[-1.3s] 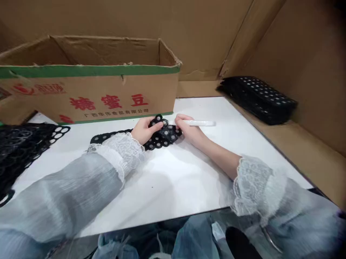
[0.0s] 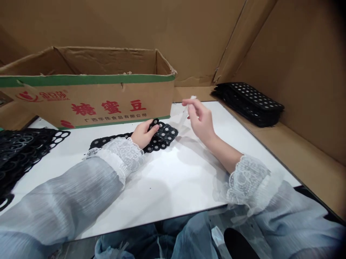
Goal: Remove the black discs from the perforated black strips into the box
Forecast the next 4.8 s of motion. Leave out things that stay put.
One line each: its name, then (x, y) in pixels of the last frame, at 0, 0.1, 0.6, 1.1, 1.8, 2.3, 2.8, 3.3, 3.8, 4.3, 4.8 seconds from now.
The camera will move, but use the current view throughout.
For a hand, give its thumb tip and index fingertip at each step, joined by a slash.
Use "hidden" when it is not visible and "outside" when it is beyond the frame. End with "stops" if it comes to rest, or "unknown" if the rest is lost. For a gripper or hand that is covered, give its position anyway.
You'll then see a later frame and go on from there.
black perforated strip: (151, 143) (152, 143) (152, 144) (154, 143) (153, 144) (154, 142) (152, 144) (154, 144) (129, 136) stops
white pen-shaped craft knife: (187, 114) (199, 108) (191, 112) (196, 114) (195, 113) (188, 114) (182, 147) (183, 150) (176, 136) (175, 136) (179, 144)
left hand: (159, 125)/(159, 127) (159, 125)/(159, 127) (160, 126)/(159, 129) (160, 126)/(157, 131) (160, 127)/(157, 131) (159, 125)/(159, 128) (162, 127)/(158, 129) (162, 127)/(158, 131) (164, 133)/(161, 138) (164, 127)/(158, 130) (161, 125)/(155, 132)
right hand: (192, 106)/(183, 103) (200, 102)/(192, 96) (186, 105)/(187, 112) (187, 107)/(192, 123) (186, 109)/(192, 122) (186, 108)/(187, 120) (168, 130)/(175, 138) (169, 131)/(178, 138) (169, 128)/(172, 134) (168, 130)/(172, 135) (171, 127)/(178, 134)

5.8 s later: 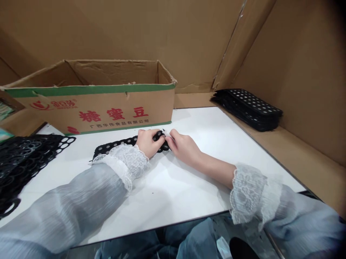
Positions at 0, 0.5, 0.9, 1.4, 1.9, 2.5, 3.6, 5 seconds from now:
white pen-shaped craft knife: (172, 140) (174, 133) (176, 140) (176, 141) (176, 140) (173, 139) (178, 130) (177, 131)
left hand: (163, 136)/(158, 142) (160, 129)/(159, 132) (157, 129)/(162, 127) (165, 137)/(164, 133) (164, 136)/(160, 133) (164, 139)/(166, 139) (165, 137)/(161, 130) (165, 135)/(165, 133)
right hand: (167, 139)/(170, 142) (174, 129)/(176, 136) (171, 135)/(177, 140) (173, 141)/(179, 143) (172, 139)/(178, 143) (169, 137)/(170, 139) (171, 133)/(170, 134) (172, 133)/(173, 136)

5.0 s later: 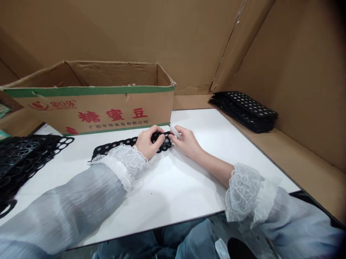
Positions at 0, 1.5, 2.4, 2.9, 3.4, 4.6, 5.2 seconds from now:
white pen-shaped craft knife: (176, 132) (171, 139) (177, 129) (174, 134) (168, 143) (173, 140) (173, 141)
left hand: (164, 136)/(164, 134) (164, 137)/(162, 135) (161, 133)/(157, 130) (165, 139)/(163, 134) (163, 137)/(161, 135) stops
right hand: (171, 134)/(172, 137) (170, 135)/(174, 143) (176, 127)/(177, 136) (170, 134)/(170, 138) (166, 144)/(166, 146) (169, 140)/(173, 145) (168, 140)/(169, 147)

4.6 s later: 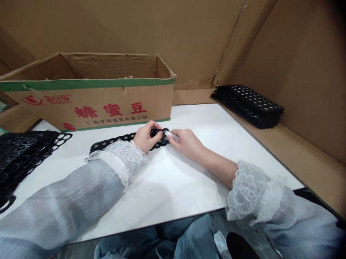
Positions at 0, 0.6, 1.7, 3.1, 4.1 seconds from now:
white pen-shaped craft knife: (173, 137) (173, 137) (183, 154) (180, 152) (179, 148)
right hand: (169, 136)/(173, 141) (168, 137)/(169, 143) (166, 139)/(164, 135) (164, 130)/(172, 131) (166, 130)/(174, 133)

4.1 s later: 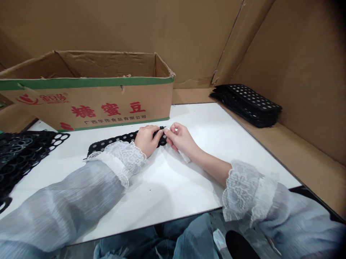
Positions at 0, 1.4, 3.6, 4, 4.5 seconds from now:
black perforated strip: (129, 137) (129, 137) (131, 142) (176, 136) (166, 151)
white pen-shaped craft knife: (178, 147) (174, 122) (188, 126) stops
left hand: (163, 130)/(160, 137) (164, 134)/(158, 141) (187, 176)/(192, 156) (190, 191)/(195, 181) (149, 140)/(146, 132)
right hand: (165, 129)/(174, 132) (169, 133)/(168, 136) (165, 137)/(162, 136) (230, 107)/(217, 108) (184, 139)/(188, 105)

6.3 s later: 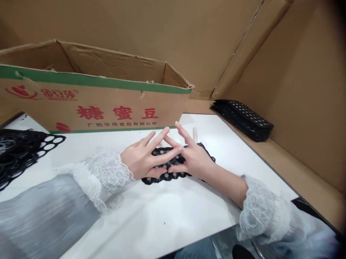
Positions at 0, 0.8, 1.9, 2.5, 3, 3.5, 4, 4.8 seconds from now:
black perforated strip: (172, 163) (171, 163) (174, 165) (175, 164) (182, 162) (183, 169) (189, 156) (188, 156)
left hand: (167, 169)/(173, 152) (164, 177)/(173, 178) (159, 175)/(163, 168) (162, 156)/(152, 150) (162, 157)/(154, 150) (152, 152)/(157, 143) (151, 153)/(158, 141) (147, 151)/(157, 142)
right hand: (167, 171)/(164, 138) (170, 167)/(165, 154) (176, 159)/(171, 152) (177, 153)/(183, 150) (208, 147)/(212, 148) (161, 153)/(162, 137) (153, 169)/(156, 138) (154, 165)/(155, 138)

